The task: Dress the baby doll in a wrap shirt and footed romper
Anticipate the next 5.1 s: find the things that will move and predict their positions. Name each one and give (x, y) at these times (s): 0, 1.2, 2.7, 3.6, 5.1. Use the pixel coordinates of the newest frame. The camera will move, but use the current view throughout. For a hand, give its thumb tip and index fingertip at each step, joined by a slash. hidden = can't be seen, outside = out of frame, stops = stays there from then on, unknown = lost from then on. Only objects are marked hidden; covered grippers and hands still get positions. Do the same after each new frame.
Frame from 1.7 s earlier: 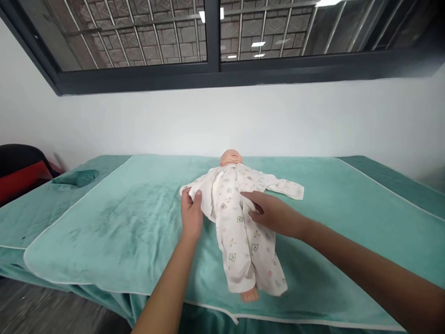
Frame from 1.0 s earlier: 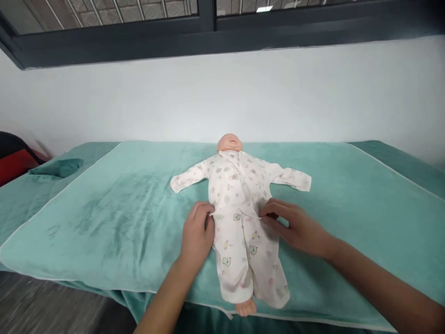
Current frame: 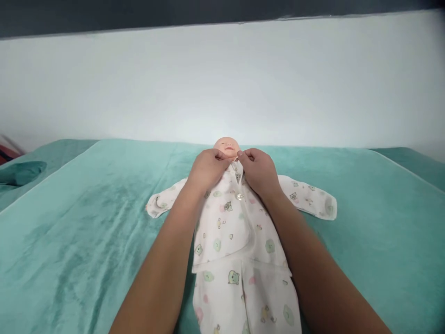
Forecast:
left hand: (231, 161)/(231, 167) (228, 159)/(229, 165) (226, 164)/(229, 161) (232, 179)/(228, 183) (232, 173)/(224, 171)
right hand: (239, 153)/(239, 164) (235, 153)/(235, 163) (239, 162)/(236, 156) (230, 169)/(235, 176) (231, 173)/(228, 173)

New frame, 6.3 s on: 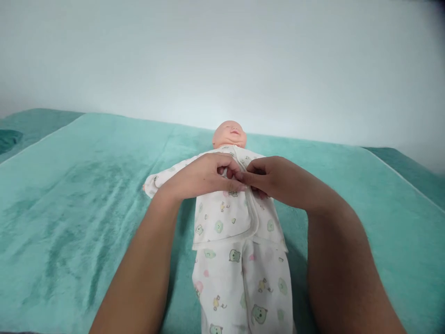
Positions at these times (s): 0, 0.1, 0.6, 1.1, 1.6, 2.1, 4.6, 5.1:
left hand: (246, 188)/(240, 184) (248, 186)/(240, 185) (247, 184)/(244, 188) (238, 159)/(235, 160) (236, 162)/(238, 155) (231, 166)/(236, 168) unknown
right hand: (236, 180)/(260, 192) (238, 180)/(255, 191) (255, 174)/(261, 182) (250, 176)/(250, 183) (245, 164)/(243, 162) (241, 169)/(242, 163) (283, 173)/(280, 187) (277, 179)/(276, 193)

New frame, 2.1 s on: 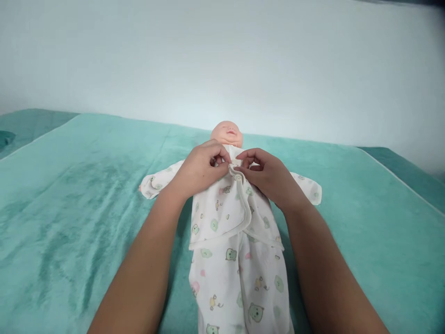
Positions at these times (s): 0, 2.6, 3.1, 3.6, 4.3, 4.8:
white patterned baby shirt: (234, 199) (236, 201) (236, 201) (233, 202) (234, 189) (234, 188)
right hand: (236, 169)/(238, 163) (277, 172)/(275, 186) (271, 178)/(271, 192) (254, 199)/(253, 198) (247, 192)/(250, 191) (254, 190)/(256, 184)

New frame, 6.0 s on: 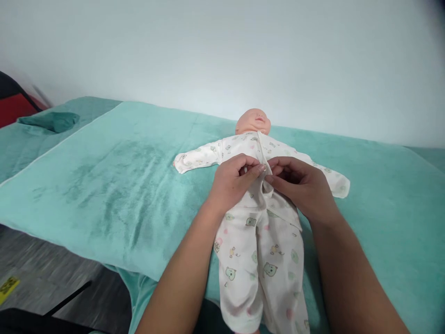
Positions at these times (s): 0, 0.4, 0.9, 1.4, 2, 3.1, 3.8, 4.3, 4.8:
white patterned baby shirt: (257, 165) (258, 165) (258, 165) (258, 166) (259, 172) (260, 171) (257, 173) (259, 177) (259, 177)
white patterned baby pants: (260, 265) (260, 265) (260, 265) (260, 265) (260, 265) (260, 265) (260, 265) (260, 265) (259, 256)
left hand: (264, 166)/(260, 174) (265, 172)/(261, 176) (258, 172)/(256, 174) (256, 166)/(254, 165) (229, 159)/(227, 161) (233, 164)/(239, 177) (167, 166)/(174, 155) (198, 205)/(207, 190) outside/(238, 304)
right hand: (265, 177)/(265, 169) (261, 182)/(263, 170) (266, 176)/(262, 169) (268, 174)/(265, 169) (263, 190)/(274, 194) (266, 179)/(277, 189) (309, 175)/(312, 167) (294, 232)/(290, 227) outside/(261, 321)

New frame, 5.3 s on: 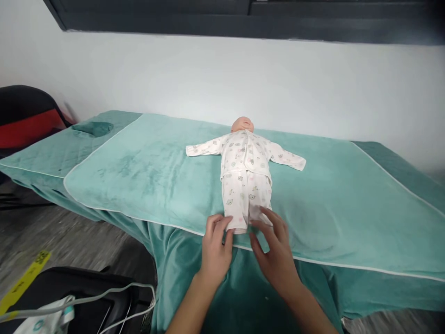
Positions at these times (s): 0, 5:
white patterned baby pants: (247, 199) (241, 190)
white romper with teal print: (46, 319) (323, 186)
right hand: (256, 235)/(252, 225) (329, 196)/(339, 185)

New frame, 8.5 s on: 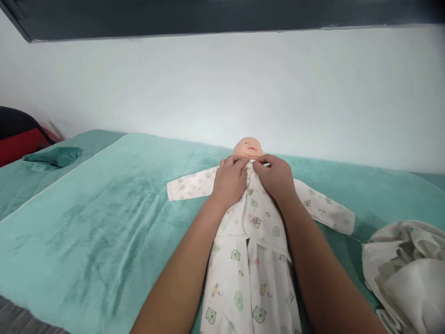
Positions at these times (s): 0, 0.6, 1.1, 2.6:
left hand: (242, 168)/(251, 161) (252, 176)/(261, 174) (248, 176)/(261, 175) (252, 190)/(258, 189)
right hand: (257, 164)/(255, 168) (270, 169)/(275, 168) (262, 182)/(266, 185) (269, 180)/(273, 184)

